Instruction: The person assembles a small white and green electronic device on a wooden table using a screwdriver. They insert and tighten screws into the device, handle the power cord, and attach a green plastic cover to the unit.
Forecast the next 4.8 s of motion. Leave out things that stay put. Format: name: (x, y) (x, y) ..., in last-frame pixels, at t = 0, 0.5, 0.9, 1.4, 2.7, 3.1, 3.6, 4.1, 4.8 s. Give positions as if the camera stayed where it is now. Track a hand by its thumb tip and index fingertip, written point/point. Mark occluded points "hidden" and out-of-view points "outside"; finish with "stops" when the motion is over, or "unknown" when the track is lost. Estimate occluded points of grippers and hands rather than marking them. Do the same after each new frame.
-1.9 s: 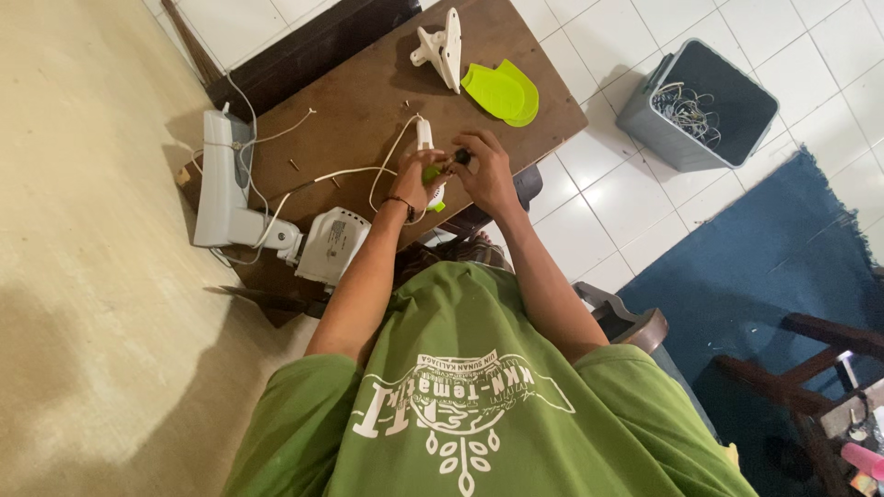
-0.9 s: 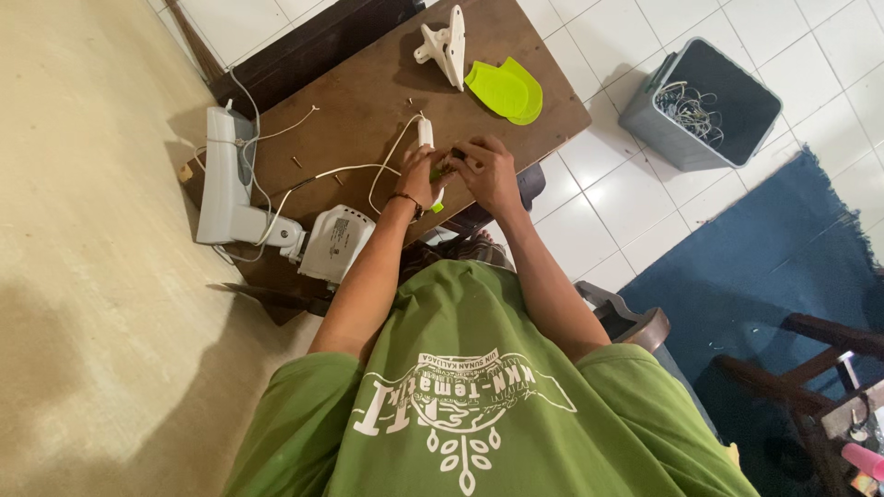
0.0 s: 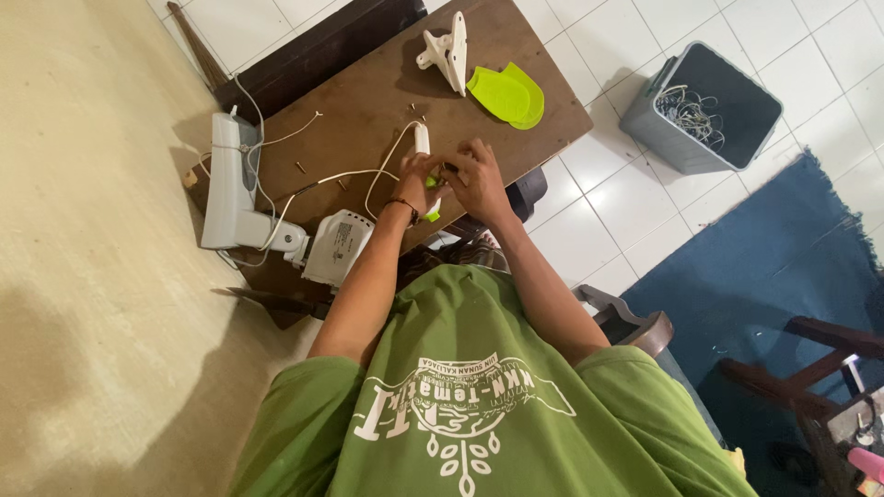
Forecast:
red and black screwdriver: (450, 167) (447, 163) (448, 166) (447, 167) (445, 175) (450, 171) (452, 171) (448, 178) (479, 162)
left hand: (446, 190)/(445, 163) (441, 196)/(439, 166) (437, 199)/(438, 162) (435, 217)/(415, 175) (429, 221)/(414, 183) stops
right hand: (447, 174)/(442, 155) (454, 175)/(447, 151) (450, 174)/(446, 148) (445, 175)/(446, 154) (449, 182)/(440, 160) (446, 179)/(441, 155) (445, 173)/(447, 149) (441, 186)/(438, 150) (481, 177)/(484, 165)

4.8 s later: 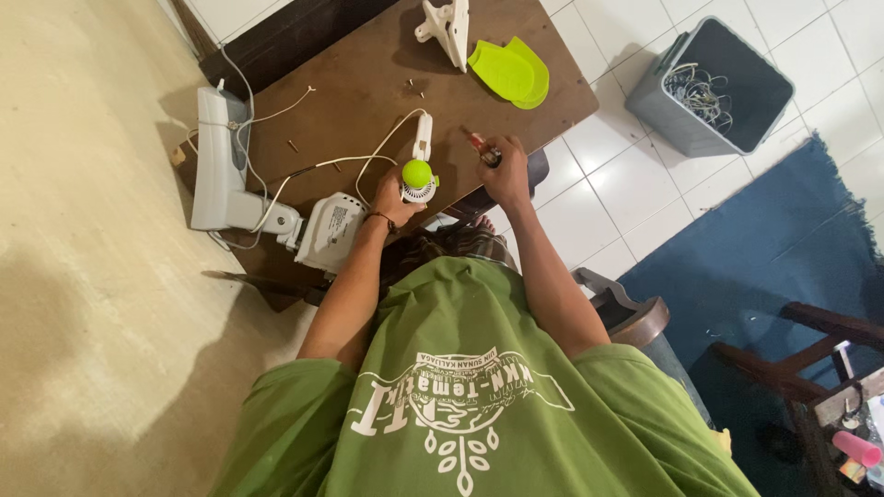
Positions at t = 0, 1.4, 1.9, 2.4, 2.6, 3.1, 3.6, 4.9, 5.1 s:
small white and green fan body: (418, 174) (412, 169) (410, 167) (408, 167) (409, 167) (414, 169) (417, 174) (394, 179) (391, 178)
left hand: (424, 206)/(416, 168) (414, 198)/(400, 171) (416, 194)/(398, 168) (415, 194)/(401, 167) (415, 195)/(400, 166) (419, 199)/(400, 168) (402, 200)/(390, 182) (397, 202)/(379, 189) (400, 206)/(370, 179)
right hand: (483, 163)/(486, 150) (436, 193)/(436, 173) (433, 190)/(433, 171) (431, 189)/(431, 171) (428, 186)/(427, 176) (430, 182)/(434, 178) (432, 186)/(434, 175) (480, 151)/(481, 145) (487, 154)/(486, 145)

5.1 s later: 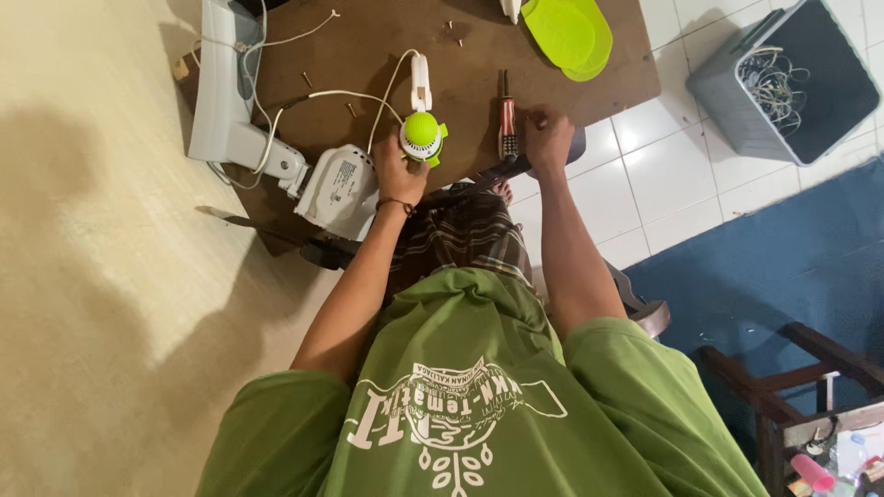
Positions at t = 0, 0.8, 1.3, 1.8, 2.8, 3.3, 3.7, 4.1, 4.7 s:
small white and green fan body: (421, 128) (377, 119) (335, 120) (310, 128) (424, 158) (427, 165) (452, 146) (454, 134) (436, 134)
red and black screwdriver: (507, 117) (487, 119) (450, 108) stops
left hand: (426, 162)/(399, 125) (422, 141)/(403, 123) (299, 133)/(357, 111) (353, 161)/(335, 106) (448, 196)/(428, 150) (449, 198)/(425, 160) (435, 185)/(426, 154) (446, 190)/(420, 145) (449, 177)/(425, 148)
right hand: (532, 121)/(533, 111) (484, 171)/(489, 134) (471, 168)/(467, 145) (538, 160)/(542, 141) (449, 181)/(450, 170) (459, 173)/(451, 171) (469, 173)/(460, 163) (466, 169)/(446, 179) (499, 133)/(498, 133)

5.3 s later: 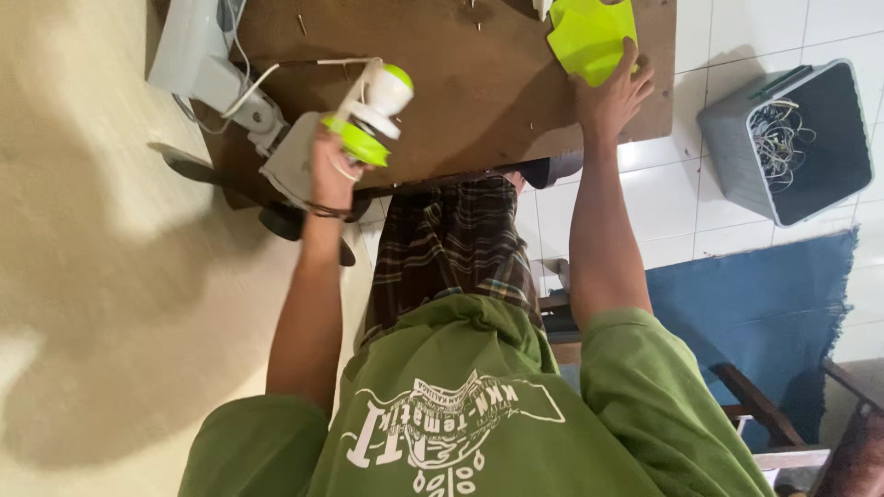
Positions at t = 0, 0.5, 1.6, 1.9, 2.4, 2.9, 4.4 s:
small white and green fan body: (373, 108) (303, 92) (378, 112) (386, 85) (403, 44) (433, 10) (437, 54)
green plastic fan blade: (593, 39) (563, 53) (563, 53) (563, 53) (563, 53) (563, 53) (597, 30)
left hand: (336, 130)/(348, 119) (324, 132)/(297, 113) (400, 151)/(355, 125) (410, 131)/(373, 100) (430, 103)/(389, 67) (438, 94)/(414, 66) (427, 113)/(424, 92)
right hand: (574, 80)/(633, 36) (497, 109)/(495, 87) (476, 117)/(477, 108) (486, 119)/(480, 105) (495, 79)/(494, 72) outside (584, 48)/(619, 11)

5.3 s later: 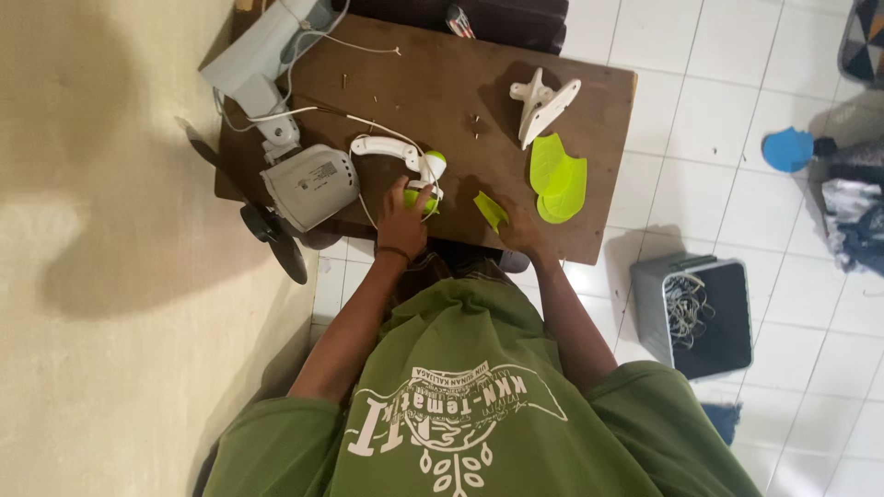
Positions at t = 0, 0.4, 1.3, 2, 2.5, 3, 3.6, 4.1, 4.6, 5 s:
small white and green fan body: (418, 168) (424, 177) (416, 166) (445, 173) (447, 170) (451, 164) (450, 156) (442, 165) (435, 174) (438, 181)
green plastic fan blade: (490, 211) (487, 216) (494, 186) stops
white power cord: (376, 221) (407, 147) (355, 205) (275, 112) (365, 138) stops
left hand: (424, 226)/(426, 189) (400, 200)/(399, 185) (359, 233)/(365, 235) (281, 146)/(239, 117) (405, 192)/(411, 180) (401, 177)/(393, 135) (434, 175)/(439, 146) (436, 169)/(436, 149) (424, 178)/(425, 160) (423, 185)/(424, 160)
right hand: (499, 221)/(492, 195) (502, 224)/(476, 201) (418, 212)/(427, 175) (449, 220)/(463, 184) (451, 215)/(456, 186) (457, 209)/(458, 179) (456, 207)/(453, 175) (450, 210)/(450, 182) (453, 214)/(448, 189) (463, 222)/(451, 197)

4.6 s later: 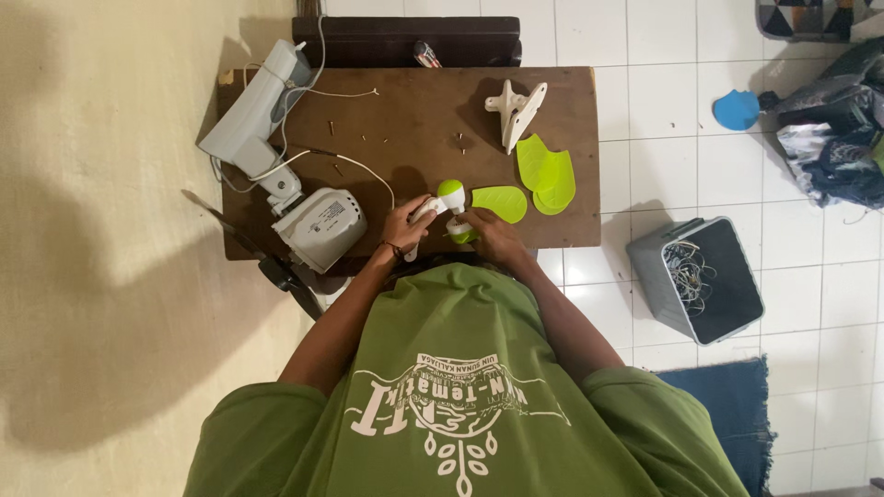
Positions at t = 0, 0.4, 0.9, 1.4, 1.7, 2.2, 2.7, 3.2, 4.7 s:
small white and green fan body: (445, 206) (449, 212) (448, 216) (446, 216) (443, 216) (439, 219) (439, 219) (439, 219) (461, 225)
white power cord: (387, 186) (387, 186) (387, 186) (387, 186) (409, 228) (399, 246) (379, 232) (355, 192) (393, 223)
left hand: (434, 213)/(431, 196) (436, 219)/(431, 195) (429, 241)/(411, 223) (429, 261)/(408, 235) (414, 252)/(404, 235) (387, 307)/(393, 295) (372, 294)/(372, 281) (381, 258)/(386, 244) (445, 230)/(439, 218)
right hand: (470, 240)/(460, 218) (478, 245)/(462, 224) (483, 242)/(463, 226) (485, 240)/(469, 217) (492, 240)/(473, 216) (487, 196)/(473, 175) (401, 179)/(375, 172) (402, 183)/(397, 174) (485, 227)/(488, 210)

